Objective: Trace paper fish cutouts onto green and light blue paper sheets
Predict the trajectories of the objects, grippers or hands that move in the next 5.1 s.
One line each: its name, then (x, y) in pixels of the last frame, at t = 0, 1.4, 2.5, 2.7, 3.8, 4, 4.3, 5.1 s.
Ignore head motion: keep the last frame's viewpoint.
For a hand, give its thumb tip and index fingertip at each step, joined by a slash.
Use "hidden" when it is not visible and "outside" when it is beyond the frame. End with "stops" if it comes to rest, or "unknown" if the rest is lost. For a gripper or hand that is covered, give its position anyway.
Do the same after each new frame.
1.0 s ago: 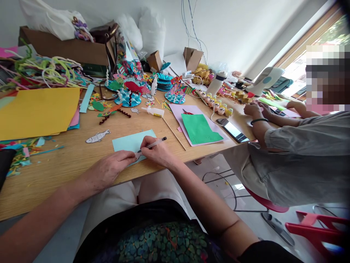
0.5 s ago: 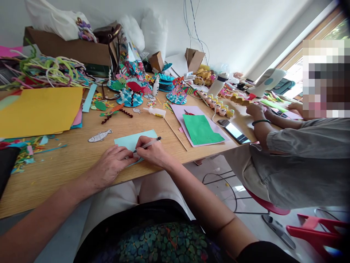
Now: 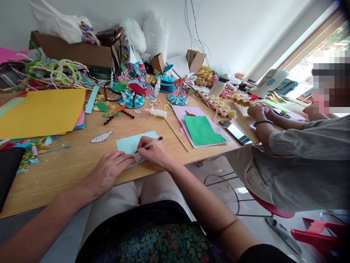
clear pen with black cap: (149, 145) (145, 146) (149, 154) (148, 154) (144, 146) (143, 146) (141, 144) (138, 146)
left hand: (125, 165)/(137, 161) (122, 166)/(136, 162) (130, 171)/(139, 159) (129, 171)/(138, 159) (129, 172)/(137, 162) stops
right hand: (141, 150)/(140, 151) (137, 151)/(137, 153) (139, 152)/(136, 151) (138, 152)/(136, 151) (137, 153)/(136, 154) (135, 154)/(134, 154) (134, 154)/(132, 154) (129, 157)/(128, 158)

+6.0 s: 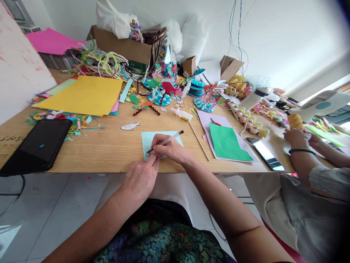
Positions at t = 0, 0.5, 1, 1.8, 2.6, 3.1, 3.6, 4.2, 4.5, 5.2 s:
clear pen with black cap: (165, 142) (164, 143) (163, 143) (176, 151) (176, 151) (176, 150) (183, 132) (180, 148) (183, 148) (188, 158)
light blue paper sheet: (159, 145) (159, 145) (159, 145) (159, 145) (159, 145) (159, 145) (159, 145) (159, 146) (160, 146) (169, 144)
plain white paper fish cutout: hidden hidden hidden (160, 152) (159, 152) (162, 148) (161, 132) (159, 117) (157, 120) (156, 122)
left hand: (149, 165)/(157, 156) (150, 165)/(157, 157) (150, 164)/(157, 156) (150, 156)/(155, 153) (151, 151)/(154, 150) (150, 149)/(152, 152) (155, 123)/(155, 126) (151, 118)/(153, 119) (148, 127)/(149, 128) (148, 160)/(155, 160)
right hand: (155, 150)/(154, 150) (154, 151)/(153, 152) (154, 152)/(153, 153) (168, 153)/(163, 145) (170, 153)/(164, 146) (169, 154)/(164, 145) (175, 128)/(172, 124) (175, 145)/(172, 138) (178, 146)/(174, 139) (173, 155)/(173, 155)

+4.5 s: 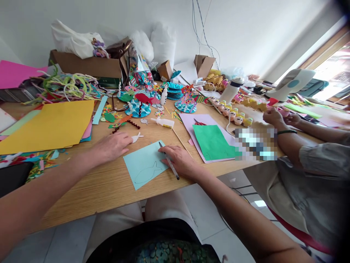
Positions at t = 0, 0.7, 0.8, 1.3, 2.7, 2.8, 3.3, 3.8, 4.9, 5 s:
clear pen with black cap: (169, 161) (172, 176) (169, 176) (163, 177) (166, 178) (166, 178) (162, 178) stops
left hand: (128, 147)/(129, 146) (128, 190)/(138, 186) (129, 193)/(139, 187) (133, 195)/(142, 186) stops
right hand: (162, 160)/(158, 153) (155, 176)/(155, 176) (153, 176)/(153, 177) (149, 178)/(148, 179) (153, 181)/(153, 182) (154, 181)/(153, 183) (149, 177)/(148, 178) stops

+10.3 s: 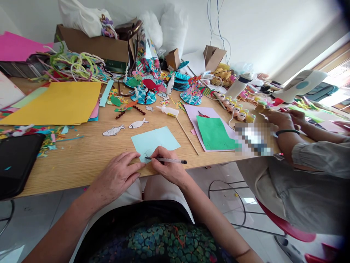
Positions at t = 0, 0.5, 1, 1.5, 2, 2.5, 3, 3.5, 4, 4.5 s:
clear pen with black cap: (166, 160) (189, 158) (198, 163) (196, 165) (189, 164) (187, 151) (170, 135) (165, 134) (159, 136) (158, 137)
patterned white paper fish cutout: (113, 131) (113, 131) (113, 131) (115, 129) (117, 128) (137, 131) (150, 139) (147, 141) stops
left hand: (137, 171)/(145, 167) (137, 171)/(144, 167) (119, 147)/(121, 138) (113, 132)/(111, 131) (115, 132)/(114, 128) (137, 131)/(135, 130) (154, 137)/(151, 136) (130, 142)/(136, 148) (130, 146)/(143, 149) (133, 146)/(144, 148)
right hand: (154, 160)/(153, 162) (172, 153)/(172, 153) (180, 156)/(179, 158) (179, 160)/(179, 161) (175, 160)/(174, 162) (170, 143)/(165, 139) (156, 135)/(155, 130) (155, 135)/(154, 131) (154, 138)/(151, 132) (153, 138)/(150, 131)

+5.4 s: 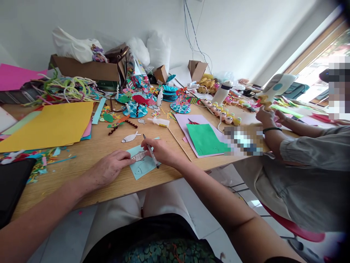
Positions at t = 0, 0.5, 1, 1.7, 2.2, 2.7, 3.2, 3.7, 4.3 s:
clear pen with black cap: (151, 151) (149, 153) (150, 152) (164, 140) (158, 148) (155, 148) (153, 149) (149, 153) (147, 154)
left hand: (126, 162)/(137, 163) (122, 162)/(137, 162) (123, 162)/(137, 162) (137, 155)/(137, 163) (135, 157)/(141, 157) (135, 157)/(140, 157) (136, 157)/(139, 158) (134, 155)/(139, 156) (132, 155)/(138, 156)
right hand: (147, 153)/(142, 149) (146, 154)/(140, 151) (146, 155)/(140, 150) (152, 142)/(150, 146) (147, 158)/(146, 157) (147, 158)/(145, 158) (144, 158)/(143, 159) (139, 160)/(138, 161) (137, 160)/(137, 161)

